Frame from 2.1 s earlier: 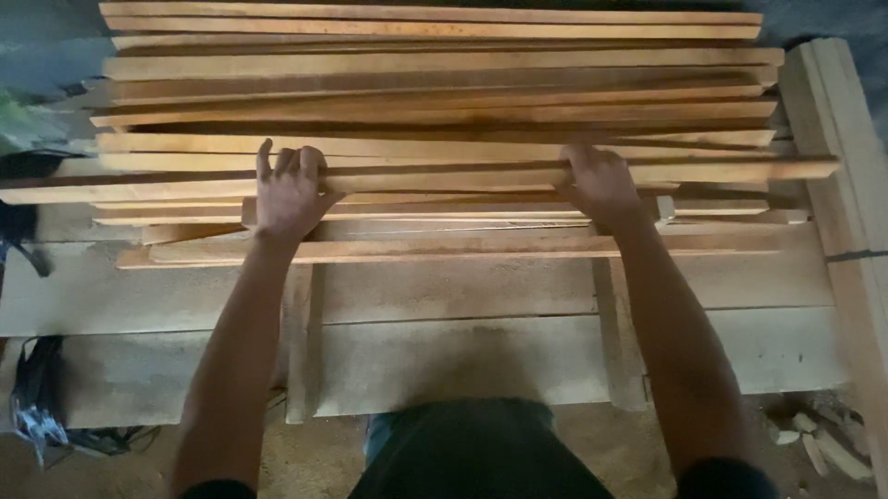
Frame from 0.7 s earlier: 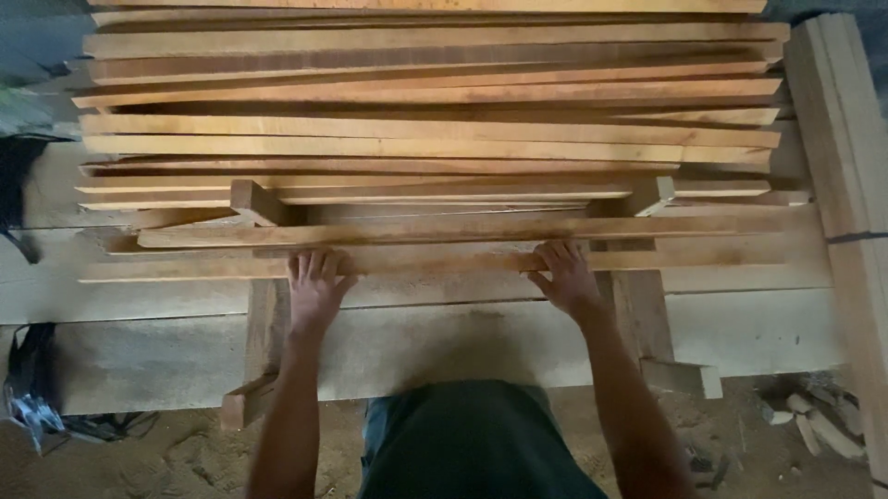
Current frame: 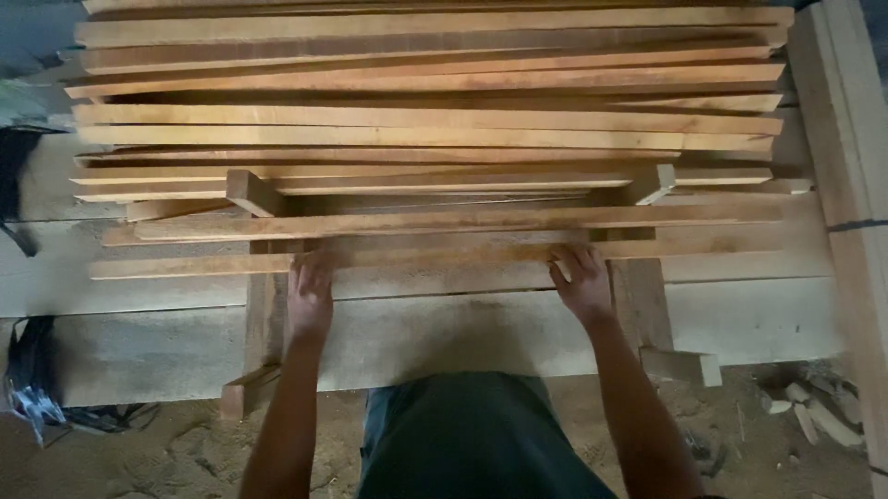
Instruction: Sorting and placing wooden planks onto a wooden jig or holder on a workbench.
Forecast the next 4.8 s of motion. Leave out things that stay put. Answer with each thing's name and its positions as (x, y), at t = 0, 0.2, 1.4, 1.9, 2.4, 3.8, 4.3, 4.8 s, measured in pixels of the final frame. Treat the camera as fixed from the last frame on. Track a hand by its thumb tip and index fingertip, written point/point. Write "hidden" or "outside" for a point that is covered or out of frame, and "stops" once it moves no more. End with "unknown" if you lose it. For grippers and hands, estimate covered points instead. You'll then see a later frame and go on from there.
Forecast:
left hand: (332, 272)/(335, 262) (328, 268)/(333, 258) (377, 249)/(380, 248) (380, 230)/(363, 204) (383, 217)/(368, 221) (365, 193)/(364, 190) (365, 201)/(352, 168) (351, 190)/(342, 188)
right hand: (550, 264)/(552, 251) (550, 256)/(549, 247) (519, 247)/(520, 231) (509, 232)/(520, 210) (503, 217)/(516, 213) (516, 192)/(525, 196) (504, 196)/(515, 169) (509, 193)/(520, 173)

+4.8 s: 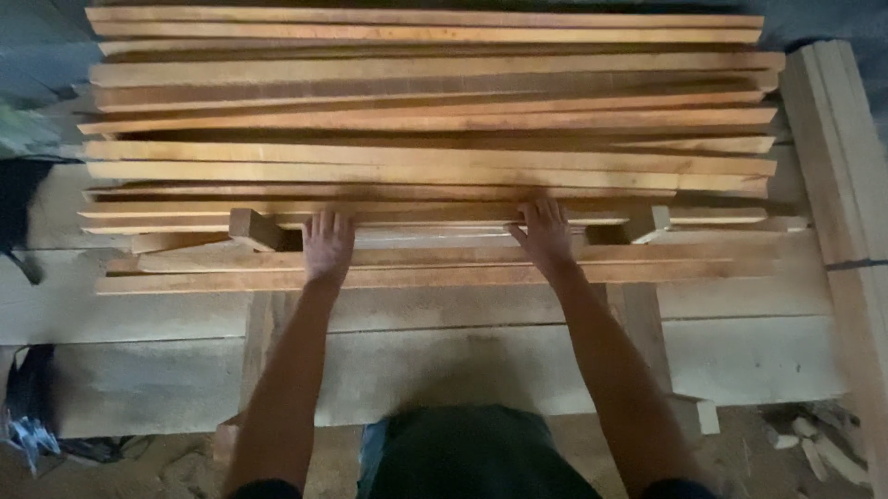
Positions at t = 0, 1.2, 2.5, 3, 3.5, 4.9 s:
long pale wooden plank: (433, 157) (427, 163) (449, 191) (437, 256) (434, 281) (443, 278)
left hand: (352, 222)/(343, 221) (333, 178)/(319, 151) (312, 191)/(305, 182) (341, 263)/(316, 239) (334, 299)/(319, 272) (357, 297)/(345, 257)
right hand: (508, 228)/(519, 210) (526, 182)/(540, 151) (569, 194)/(583, 178) (553, 260)/(568, 238) (542, 288)/(550, 266) (539, 289)/(549, 251)

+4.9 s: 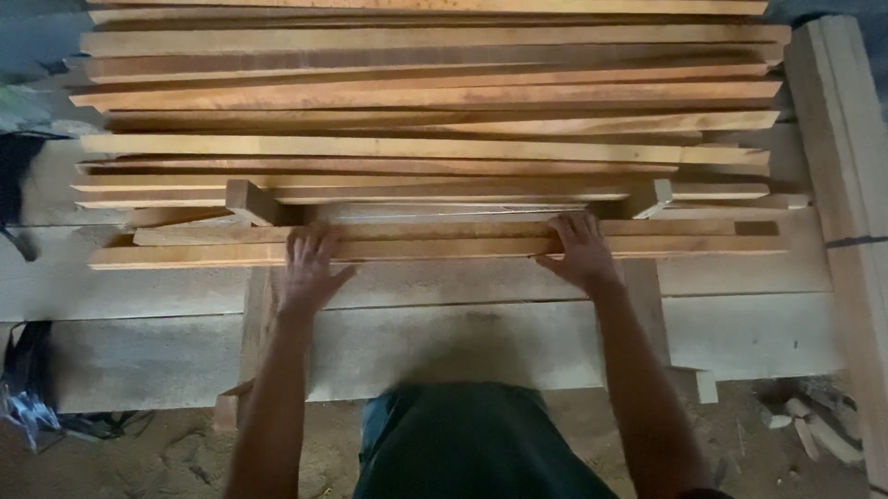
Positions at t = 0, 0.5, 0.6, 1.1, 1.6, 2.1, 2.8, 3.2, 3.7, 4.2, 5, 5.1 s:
long tan wooden plank: (436, 36) (436, 36) (436, 36) (436, 36) (436, 36) (436, 36) (436, 36) (436, 36) (436, 36) (436, 36) (437, 8) (438, 11)
left hand: (355, 269)/(342, 229) (348, 266)/(345, 223) (351, 265)/(344, 221) (359, 218)/(346, 230) (349, 218)/(344, 236) (413, 218)/(407, 233) (341, 225)/(333, 238) (342, 220)/(334, 232) (354, 217)/(344, 226) (358, 185)/(360, 178) (330, 51)/(307, 14) (329, 56)/(303, 32)
right hand: (537, 261)/(548, 223) (546, 259)/(540, 217) (538, 259)/(537, 216) (512, 218)/(520, 219) (503, 222)/(520, 232) (450, 228)/(465, 231) (512, 212)/(536, 238) (522, 217)/(536, 230) (524, 219)/(533, 219) (538, 176)/(544, 167) (544, 43)/(559, 5) (545, 49)/(559, 6)

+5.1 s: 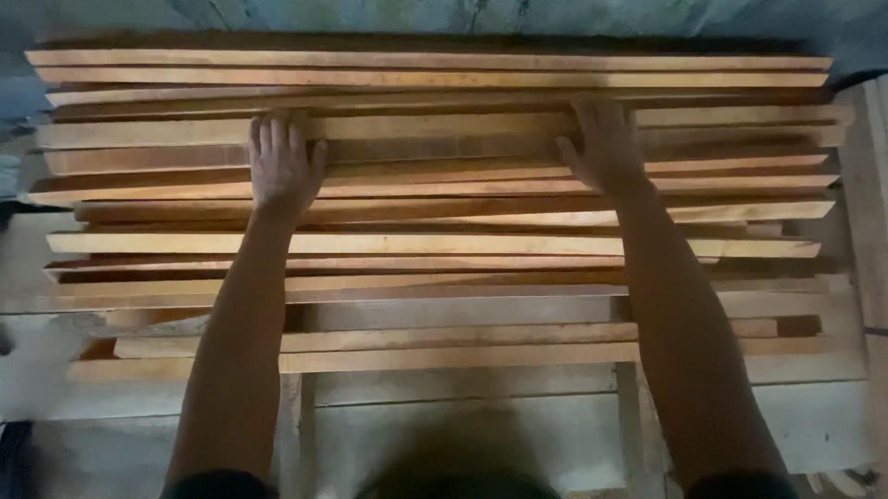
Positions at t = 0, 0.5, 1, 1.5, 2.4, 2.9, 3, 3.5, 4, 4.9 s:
long tan wooden plank: (444, 128) (459, 166) (457, 212) (447, 287) (442, 397) (444, 395) (442, 394) (439, 389) (440, 387) (440, 368)
left hand: (325, 148)/(297, 126) (333, 187)/(307, 161) (307, 211)/(288, 198) (291, 273)/(287, 266) (330, 411)/(283, 381) (340, 417)/(306, 395) (344, 418)/(310, 400) (335, 408)/(321, 394) (329, 392)/(321, 376) (331, 395)/(326, 383)
right hand: (558, 145)/(573, 101) (549, 173)/(572, 152) (563, 190)/(576, 173) (605, 260)/(609, 255) (551, 402)/(577, 374) (543, 406)/(564, 379) (546, 405)/(568, 377) (560, 394)/(570, 376) (559, 385)/(563, 369) (549, 390)/(557, 379)

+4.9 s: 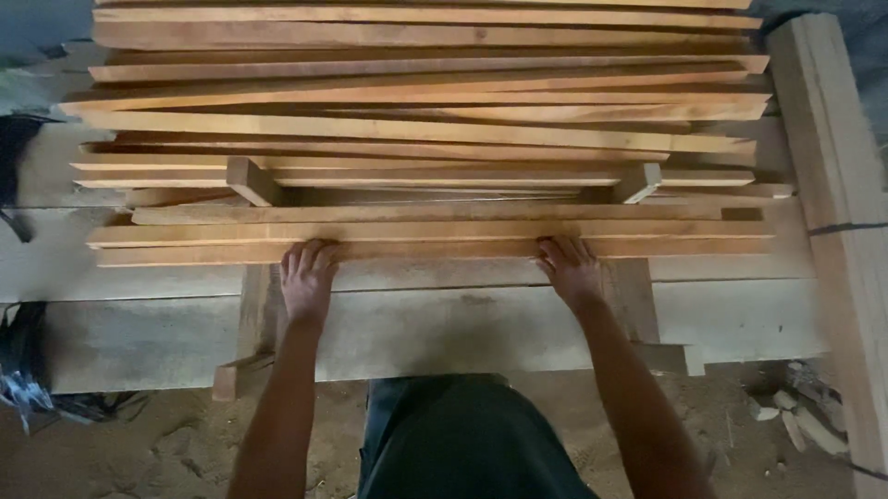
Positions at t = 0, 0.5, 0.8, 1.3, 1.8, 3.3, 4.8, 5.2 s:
left hand: (338, 265)/(335, 248) (379, 262)/(384, 250) (365, 257)/(348, 240) (384, 231)/(371, 187) (377, 225)/(366, 207) (371, 201)/(364, 219) (373, 184)/(364, 199) (347, 127)/(339, 120)
right hand: (533, 256)/(540, 245) (506, 256)/(507, 241) (531, 255)/(541, 225) (505, 238)/(512, 193) (511, 233)/(518, 205) (504, 208)/(521, 218) (508, 179)/(519, 183) (512, 111)/(530, 94)

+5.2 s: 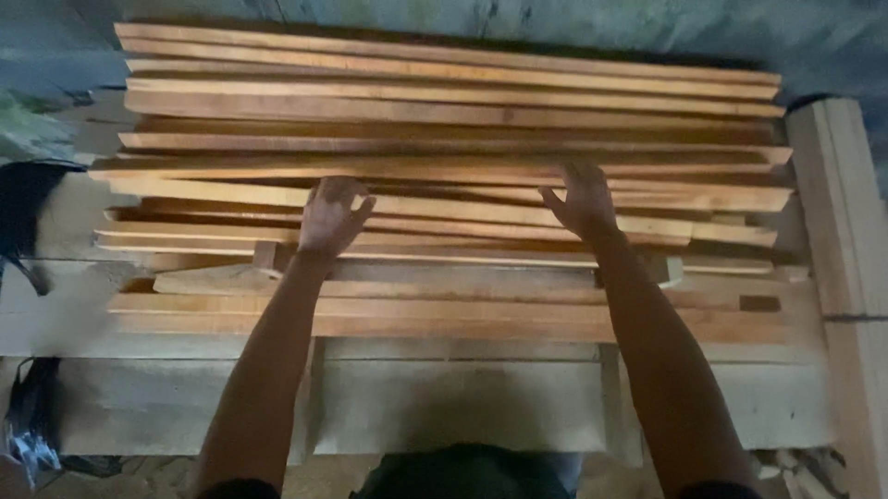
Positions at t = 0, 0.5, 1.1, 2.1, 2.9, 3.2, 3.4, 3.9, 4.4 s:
long orange wooden plank: (437, 166) (442, 161) (454, 207) (448, 310) (440, 318) stops
left hand: (371, 201)/(363, 194) (344, 169)/(339, 149) (347, 216)/(333, 198) (361, 332)/(340, 300) (355, 331)/(345, 305) (361, 336)/(355, 313) (359, 336)/(356, 314) (363, 330)/(352, 311) (367, 336)/(350, 314)
right hand: (537, 191)/(555, 175) (551, 161)/(564, 152) (570, 214)/(588, 196) (568, 318)/(580, 296) (551, 332)/(559, 311) (549, 339)/(555, 319) stops

